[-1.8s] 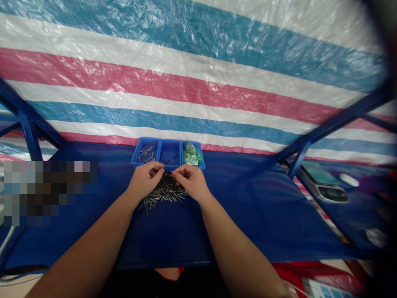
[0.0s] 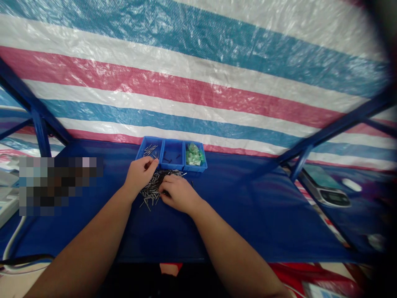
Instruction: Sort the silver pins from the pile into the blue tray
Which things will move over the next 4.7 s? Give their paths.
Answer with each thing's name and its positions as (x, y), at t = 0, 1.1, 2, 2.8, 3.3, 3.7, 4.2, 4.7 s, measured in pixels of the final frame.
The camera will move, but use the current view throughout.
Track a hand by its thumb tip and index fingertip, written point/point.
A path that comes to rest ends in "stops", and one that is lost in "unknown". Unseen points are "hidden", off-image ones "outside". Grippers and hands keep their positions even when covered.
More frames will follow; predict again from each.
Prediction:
silver pin: hidden hidden hidden hidden hidden (168, 174) (160, 156) hidden
left hand: (158, 161)/(155, 169) (150, 155)/(148, 156) (165, 169)/(161, 175) (152, 157)/(146, 166) (153, 158)/(148, 166) (165, 172)/(164, 174) (154, 159)/(154, 160) (150, 157)/(147, 161)
right hand: (162, 194)/(161, 193) (157, 203)/(156, 197) (173, 175)/(171, 173) (156, 198)/(156, 197) (158, 197)/(158, 197) (173, 180)/(171, 181) (172, 178)/(170, 178) (153, 216)/(152, 207)

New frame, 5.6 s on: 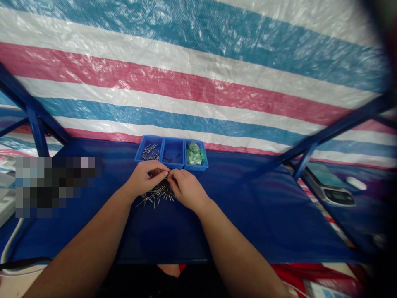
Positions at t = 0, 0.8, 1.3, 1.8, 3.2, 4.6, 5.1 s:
left hand: (166, 173)/(168, 172) (152, 156)/(148, 151) (155, 163)/(156, 161) (165, 174)/(166, 173) (162, 169)/(162, 168) (152, 158)/(148, 163) (163, 172)/(164, 172)
right hand: (170, 179)/(169, 181) (166, 192)/(162, 190) (160, 197)/(159, 199) (169, 177)/(166, 178) (167, 177)/(165, 175) (159, 192)/(158, 192) (167, 175)/(168, 175)

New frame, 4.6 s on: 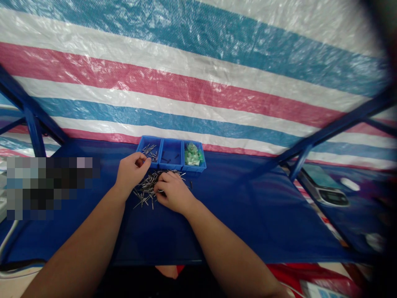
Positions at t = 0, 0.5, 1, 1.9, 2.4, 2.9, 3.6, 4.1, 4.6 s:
silver pin: hidden (164, 173) (166, 172) (168, 171) (150, 156) hidden hidden hidden hidden
left hand: (150, 159)/(147, 163) (162, 173)/(162, 172) (162, 171)/(161, 174) (164, 173)/(164, 175) (149, 156)/(146, 161) (156, 162)/(153, 167) (150, 156)/(144, 165) (152, 158)/(148, 165) (165, 176)/(166, 177)
right hand: (158, 193)/(157, 193) (166, 175)/(167, 176) (170, 171)/(172, 171) (172, 169)/(174, 169) (162, 198)/(158, 193) (164, 186)/(162, 188) (162, 189)/(163, 185) (164, 190)/(161, 189) (170, 174)/(174, 175)

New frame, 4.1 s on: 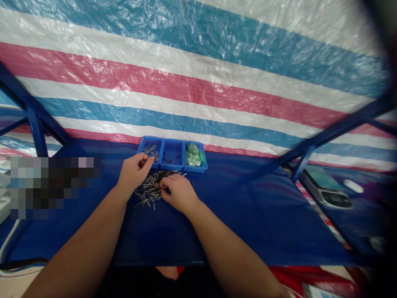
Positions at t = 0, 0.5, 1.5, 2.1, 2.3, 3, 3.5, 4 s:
silver pin: hidden hidden hidden (167, 174) (166, 173) (151, 157) hidden hidden
left hand: (153, 159)/(149, 165) (166, 177)/(167, 177) (150, 160)/(149, 161) (165, 174)/(167, 175) (165, 174)/(168, 174) (149, 156)/(144, 161) (151, 158)/(146, 163) (163, 171)/(162, 176)
right hand: (165, 190)/(162, 189) (171, 174)/(175, 176) (154, 206)/(151, 206) (168, 177)/(165, 178) (169, 175)/(167, 175) (152, 203)/(153, 195) (154, 197)/(156, 197) (171, 177)/(171, 178)

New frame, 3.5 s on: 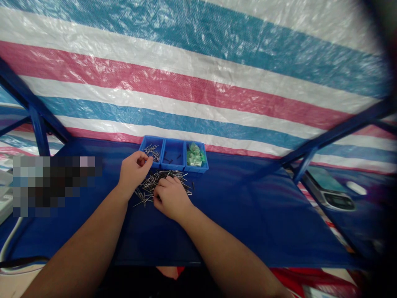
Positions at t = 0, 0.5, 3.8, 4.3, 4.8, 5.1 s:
left hand: (152, 158)/(147, 163) (165, 171)/(163, 176) (159, 163)/(153, 169) stops
right hand: (155, 196)/(157, 197) (172, 177)/(172, 178) unknown

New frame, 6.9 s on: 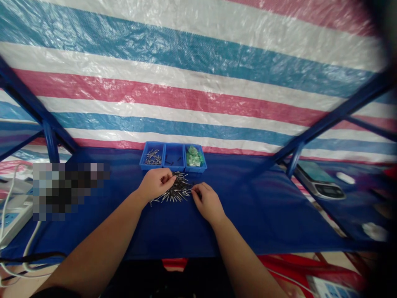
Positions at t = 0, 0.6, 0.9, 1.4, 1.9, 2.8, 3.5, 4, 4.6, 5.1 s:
silver pin: hidden (178, 174) (177, 171) (169, 161) hidden hidden hidden hidden hidden hidden
left hand: (175, 177)/(169, 182) (175, 180)/(176, 180) (170, 174)/(172, 176) (164, 165)/(164, 166) (157, 163)/(154, 167) (175, 183)/(172, 185) (177, 185)/(177, 186) (174, 182)/(175, 185) (151, 163)/(146, 167) (152, 185)/(151, 184)
right hand: (194, 190)/(192, 192) (182, 173)/(181, 174) (182, 171)/(182, 171) (184, 174)/(183, 169) (192, 191)/(192, 188) (190, 186)/(191, 187) (186, 179)/(186, 180) (183, 181)/(183, 181) (191, 180)/(189, 181) (193, 186)/(188, 183)

